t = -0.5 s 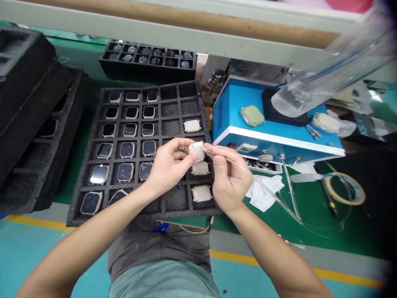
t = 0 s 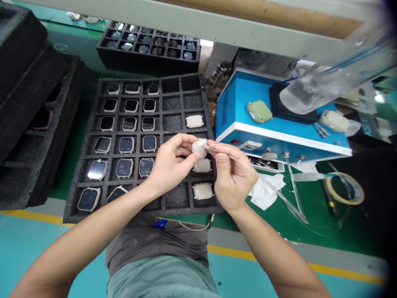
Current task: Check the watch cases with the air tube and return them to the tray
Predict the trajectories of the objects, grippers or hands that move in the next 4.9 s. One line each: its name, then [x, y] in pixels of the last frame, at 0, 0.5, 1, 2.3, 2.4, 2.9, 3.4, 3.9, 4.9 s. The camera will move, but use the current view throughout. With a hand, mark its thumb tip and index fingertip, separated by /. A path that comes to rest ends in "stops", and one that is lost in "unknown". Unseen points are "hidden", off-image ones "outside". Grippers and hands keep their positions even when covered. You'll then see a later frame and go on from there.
clear air tube: [270, 185] [269, 186] [269, 184] [272, 187] [272, 187] [272, 187] [272, 188] [272, 188] [277, 200]

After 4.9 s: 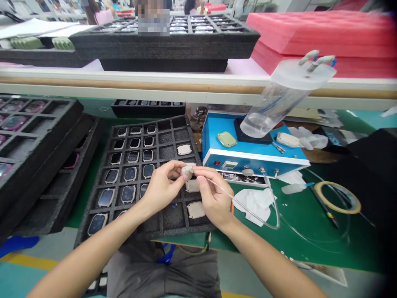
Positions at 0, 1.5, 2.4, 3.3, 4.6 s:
clear air tube: [244, 208] [246, 201] [240, 197] [238, 198] [242, 201]
beige watch case: [187, 171] [180, 136] stops
beige watch case: [145, 191] [185, 173] [182, 173] [182, 173] [184, 170]
left hand: [188, 176]/[187, 169] [186, 175]/[183, 161] [188, 180]/[187, 168] stops

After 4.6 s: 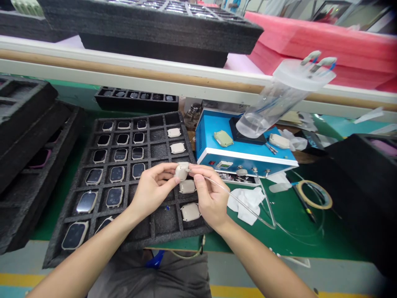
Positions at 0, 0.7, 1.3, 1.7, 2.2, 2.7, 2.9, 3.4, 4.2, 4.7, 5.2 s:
clear air tube: [243, 204] [242, 204] [242, 203] [242, 204] [242, 215] [248, 214] [248, 212] [244, 210] [240, 201] stops
beige watch case: [182, 171] [181, 171] [182, 171] [182, 171] [180, 172] [173, 132] [171, 121] stops
beige watch case: [138, 171] [138, 171] [138, 171] [138, 171] [138, 171] [138, 171] [141, 176] [160, 165] [179, 174] stops

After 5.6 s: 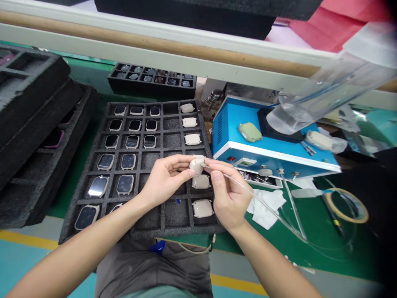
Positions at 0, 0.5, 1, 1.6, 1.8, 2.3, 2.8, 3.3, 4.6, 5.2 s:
clear air tube: [267, 205] [266, 206] [266, 208] [267, 207] [267, 206] [267, 206] [267, 206] [268, 207] [267, 209] [288, 216]
beige watch case: [197, 166] [196, 166] [196, 166] [196, 166] [196, 166] [196, 166] [196, 165] [195, 164] [193, 162] [177, 216]
left hand: [201, 173]/[200, 161] [203, 172]/[202, 161] [202, 172]/[200, 161] [202, 172]/[199, 161] [203, 172]/[199, 160] [204, 172]/[199, 160] [203, 171]/[198, 160] [203, 171]/[198, 159] [204, 169]/[196, 157] [179, 213]/[195, 213]
right hand: [214, 172]/[207, 168] [213, 172]/[207, 167] [213, 172]/[206, 168] [213, 171]/[206, 168] [214, 171]/[206, 168] [214, 170]/[206, 168] [214, 170]/[206, 167] [214, 169]/[207, 166] [216, 167]/[206, 164] [228, 174]/[219, 168]

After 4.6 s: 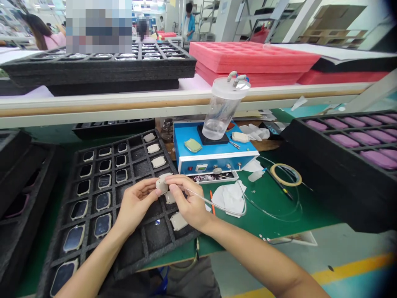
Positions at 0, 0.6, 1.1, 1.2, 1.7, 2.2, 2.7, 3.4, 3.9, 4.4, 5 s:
clear air tube: [214, 205] [225, 205] [219, 205] [220, 206] [217, 205] [213, 205] stops
beige watch case: [163, 185] [160, 242] [157, 236] stops
beige watch case: [121, 175] [121, 175] [137, 179] [141, 180] [162, 186] stops
left hand: [166, 189]/[162, 181] [157, 236]/[172, 231] [127, 174]/[129, 177] [126, 175]/[131, 175] [165, 189]/[164, 179] stops
right hand: [173, 185]/[165, 185] [183, 187]/[177, 185] [179, 191]/[174, 188] [179, 190]/[173, 189] [178, 188]/[171, 186] stops

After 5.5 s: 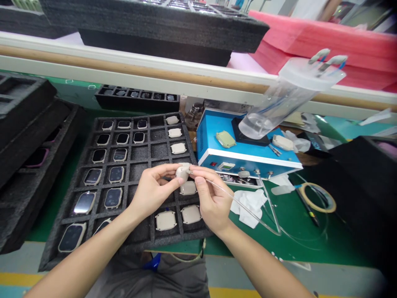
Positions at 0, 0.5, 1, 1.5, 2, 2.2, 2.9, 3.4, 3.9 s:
clear air tube: [244, 207] [245, 206] [246, 206] [247, 206] [247, 206] [247, 207] [251, 211] [389, 181] [382, 177]
left hand: [188, 179]/[187, 167] [188, 179]/[187, 167] [183, 171]/[186, 166] [184, 170]/[185, 165] [184, 170]/[185, 165] [184, 169]/[186, 165] [188, 172]/[185, 162] [190, 180]/[186, 169] [183, 179]/[184, 169]
right hand: [199, 178]/[191, 175] [200, 178]/[192, 175] [199, 177]/[192, 175] [199, 177]/[191, 174] [199, 177]/[191, 174] [199, 177]/[191, 174] [196, 175]/[187, 173] [292, 153]/[292, 154] [289, 159]/[287, 162]

